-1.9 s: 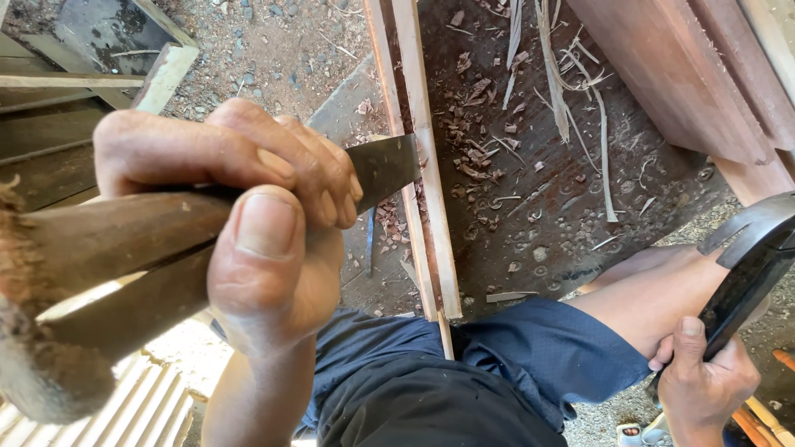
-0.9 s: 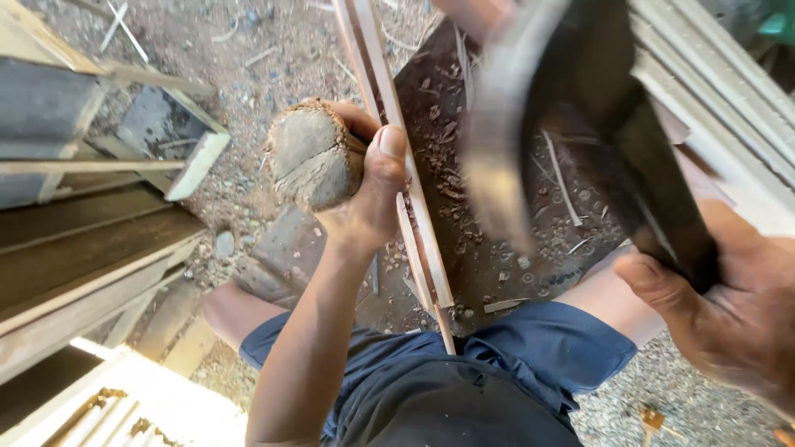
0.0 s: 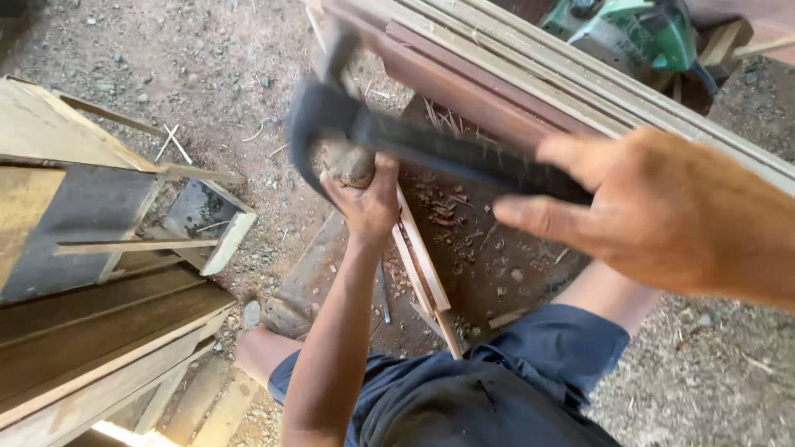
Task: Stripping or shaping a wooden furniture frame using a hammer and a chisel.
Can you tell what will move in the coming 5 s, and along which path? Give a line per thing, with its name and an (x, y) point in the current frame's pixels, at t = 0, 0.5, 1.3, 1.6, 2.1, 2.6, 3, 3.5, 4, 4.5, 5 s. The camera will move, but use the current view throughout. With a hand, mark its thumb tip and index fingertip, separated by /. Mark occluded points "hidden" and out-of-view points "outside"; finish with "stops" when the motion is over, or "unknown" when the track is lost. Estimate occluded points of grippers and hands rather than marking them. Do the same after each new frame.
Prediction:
wooden-handled chisel: (356, 170) (391, 255) (333, 189) (338, 202) (329, 178) (330, 169) (325, 169) (341, 178) (342, 167) (344, 167) (338, 177)
black claw hammer: (422, 147) (456, 155) (531, 137) (533, 138) (526, 146) (517, 138) (473, 149) (403, 157) (360, 107) (432, 30) (466, 135)
left hand: (388, 153)/(385, 160) (393, 185)/(371, 176) (350, 165)/(342, 163) (357, 176)/(346, 169) (342, 152)/(337, 154) (349, 145)/(346, 147) (352, 152)/(349, 152) (360, 152)/(359, 156) (359, 144)/(354, 143) (362, 141)/(369, 149) (363, 161)/(350, 162)
right hand: (523, 230)/(551, 207) (538, 235)/(581, 236) (581, 229)/(574, 201) (575, 229)/(578, 199) (567, 231)/(573, 215) (567, 228)/(590, 232) (541, 240)/(570, 207) (476, 235)/(528, 214) (475, 208)/(512, 183) (475, 166)/(513, 161) (535, 232)/(567, 238)

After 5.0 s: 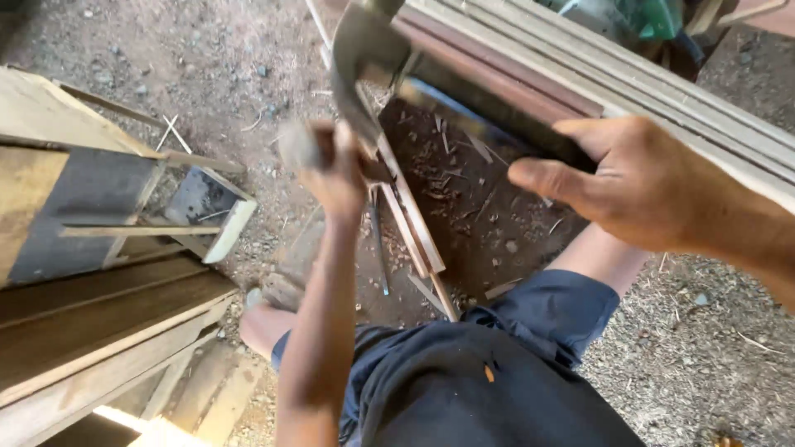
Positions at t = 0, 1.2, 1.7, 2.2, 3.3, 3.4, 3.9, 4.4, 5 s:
wooden-handled chisel: (330, 154) (307, 118) (339, 146) (316, 131) (359, 112) (360, 120) (356, 144) (354, 132) (337, 94)
black claw hammer: (453, 99) (508, 9) (489, 46) (545, 109) (581, 158) (556, 127) (436, 144) (467, 89) (477, 116)
left hand: (355, 137)/(343, 138) (328, 104)/(330, 116) (357, 122)/(359, 131) (322, 94)/(319, 99) (386, 92)/(385, 96) (389, 100)/(385, 100) (388, 112)/(381, 108) (379, 112)/(379, 120) (368, 87)/(368, 96)
right hand: (522, 192)/(556, 200) (500, 88)/(530, 95) (465, 116)/(496, 137) (568, 165)/(588, 194) (588, 214)/(593, 247) (581, 206)/(581, 232) (502, 214)/(521, 214) (537, 199)/(545, 213) (524, 205)/(551, 227)

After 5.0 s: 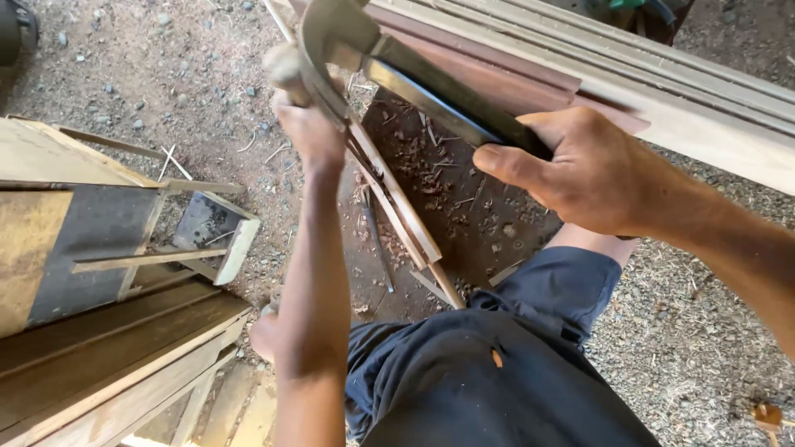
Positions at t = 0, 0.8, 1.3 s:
wooden-handled chisel: (304, 97) (331, 146) (322, 137)
black claw hammer: (429, 93) (430, 58) (434, 89)
left hand: (334, 86)/(335, 94) (355, 129)/(360, 136) (348, 116)/(351, 125)
right hand: (483, 171)/(520, 193) (464, 164)/(494, 172) (505, 176)/(528, 194)

